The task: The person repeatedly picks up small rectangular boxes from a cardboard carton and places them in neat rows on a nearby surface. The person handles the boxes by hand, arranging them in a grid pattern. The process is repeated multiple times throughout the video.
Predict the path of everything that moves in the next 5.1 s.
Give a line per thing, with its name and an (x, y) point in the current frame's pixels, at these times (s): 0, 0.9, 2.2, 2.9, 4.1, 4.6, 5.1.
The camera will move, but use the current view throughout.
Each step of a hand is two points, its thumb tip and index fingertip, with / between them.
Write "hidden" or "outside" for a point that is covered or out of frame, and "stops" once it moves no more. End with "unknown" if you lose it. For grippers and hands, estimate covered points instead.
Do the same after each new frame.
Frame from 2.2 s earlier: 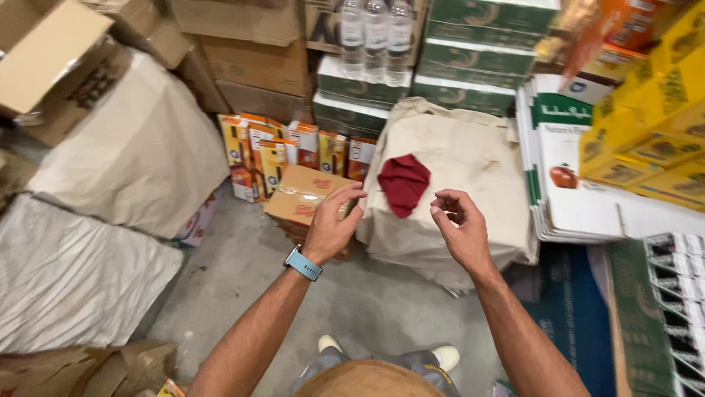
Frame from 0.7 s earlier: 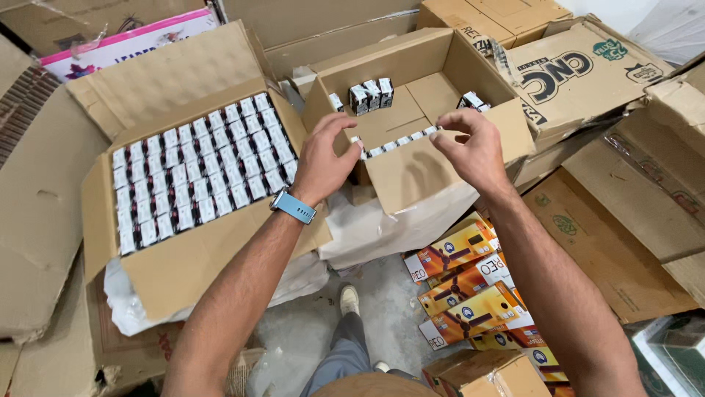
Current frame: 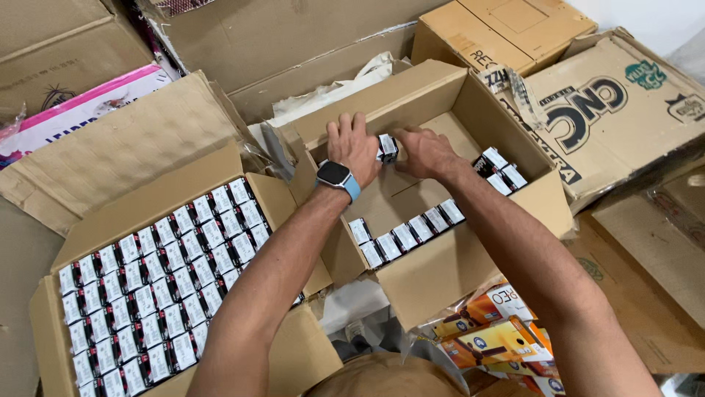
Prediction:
small black Appy drink box: hidden (395, 154) outside outside hidden hidden hidden
small black Appy drink box: (388, 147) (415, 146) outside hidden hidden hidden hidden
left hand: (376, 163)/(365, 151) (383, 166)/(390, 147) outside unknown
right hand: (392, 168)/(386, 132) (419, 161)/(411, 136) outside unknown

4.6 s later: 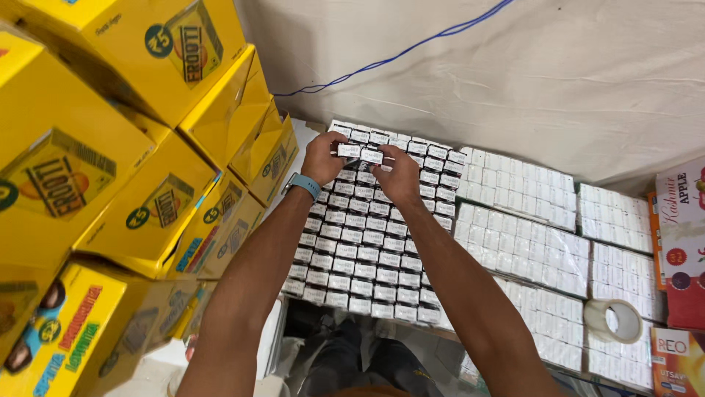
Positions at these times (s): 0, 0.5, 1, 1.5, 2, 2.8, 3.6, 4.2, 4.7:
small black Appy drink box: (349, 153) (348, 127) stops
small black Appy drink box: (371, 158) (367, 132) stops
left hand: (343, 160)/(346, 141) (344, 132)/(347, 113) (336, 139)/(340, 110) (332, 167)/(326, 132) (293, 318)/(279, 290) outside unknown
right hand: (373, 168)/(380, 147) (367, 141)/(375, 122) (364, 141)/(373, 120) (373, 173)/(381, 150) (360, 266)/(349, 250) outside outside unknown

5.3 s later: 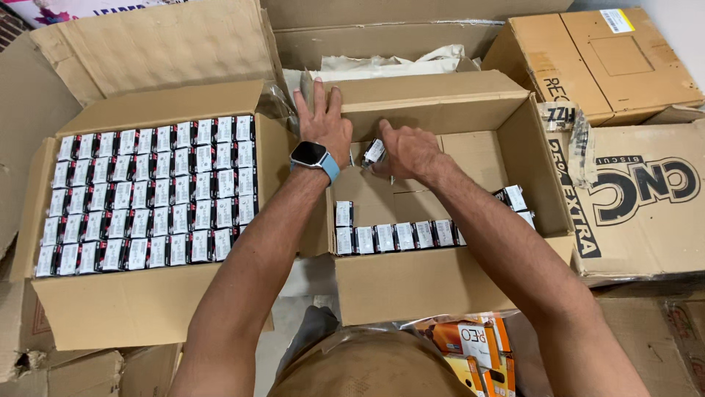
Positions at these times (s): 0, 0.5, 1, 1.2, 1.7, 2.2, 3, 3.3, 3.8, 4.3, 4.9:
small black Appy drink box: hidden hidden (372, 152) (408, 170) outside outside hidden hidden hidden hidden outside
small black Appy drink box: (374, 153) (385, 158) (404, 170) (452, 190) outside outside hidden hidden hidden hidden hidden
left hand: (341, 136)/(335, 131) (346, 140)/(348, 128) (360, 161)/(364, 134) (395, 192)/(408, 150) outside outside unknown
right hand: (371, 172)/(383, 132) (386, 179)/(392, 149) (397, 190)/(415, 160) (430, 206)/(456, 184) outside outside unknown

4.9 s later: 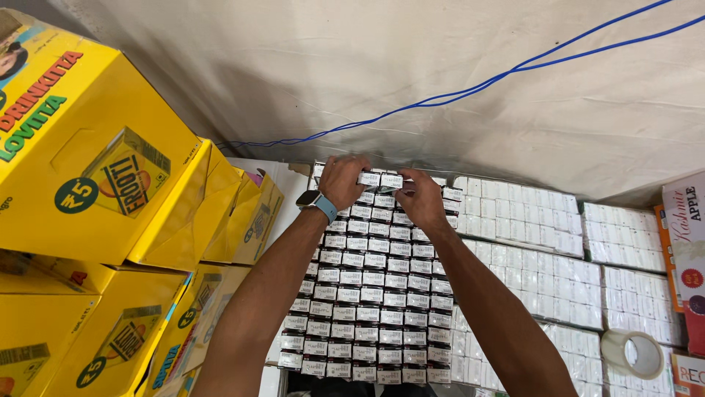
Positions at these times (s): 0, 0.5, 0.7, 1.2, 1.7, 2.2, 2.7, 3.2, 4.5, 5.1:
left hand: (363, 185)/(368, 170) (362, 188)/(372, 159) (361, 196)/(370, 167) (360, 351)/(349, 318) outside outside unknown
right hand: (397, 192)/(399, 170) (402, 199)/(405, 168) (410, 212)/(415, 183) (421, 311)/(413, 275) outside outside outside unknown

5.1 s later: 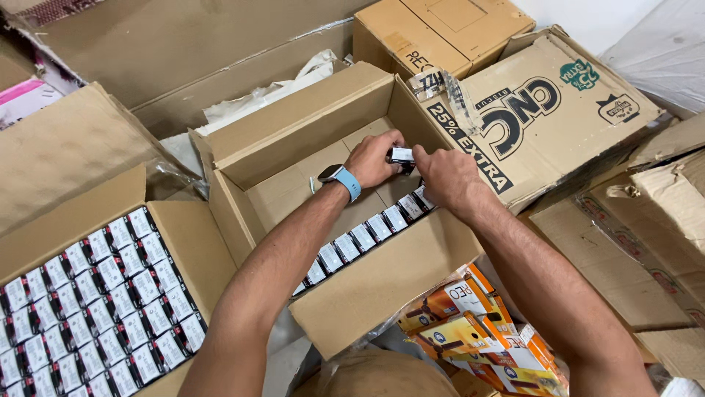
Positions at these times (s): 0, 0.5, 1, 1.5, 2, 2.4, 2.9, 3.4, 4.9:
small black Appy drink box: (401, 158) (376, 132) (392, 276) outside outside outside hidden hidden hidden
small black Appy drink box: hidden (436, 148) (473, 336) outside outside hidden hidden hidden hidden
left hand: (400, 169)/(402, 147) (370, 127)/(358, 114) (417, 255)/(408, 246) outside outside outside unknown
right hand: (432, 182)/(423, 158) (457, 145)/(444, 118) (482, 289)/(470, 276) outside outside unknown

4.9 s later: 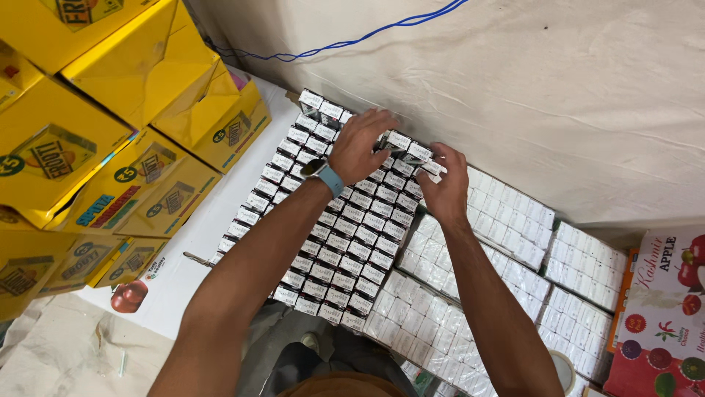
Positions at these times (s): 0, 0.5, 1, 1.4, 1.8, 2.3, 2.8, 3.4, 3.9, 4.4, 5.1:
small black Appy drink box: (395, 142) (367, 167) hidden hidden hidden hidden hidden hidden hidden hidden hidden
small black Appy drink box: (419, 154) (389, 179) hidden hidden hidden hidden hidden hidden hidden hidden hidden
left hand: (385, 151)/(399, 126) (243, 259)/(235, 228) outside outside outside unknown
right hand: (420, 174)/(432, 144) (300, 241)/(299, 216) outside outside outside outside unknown

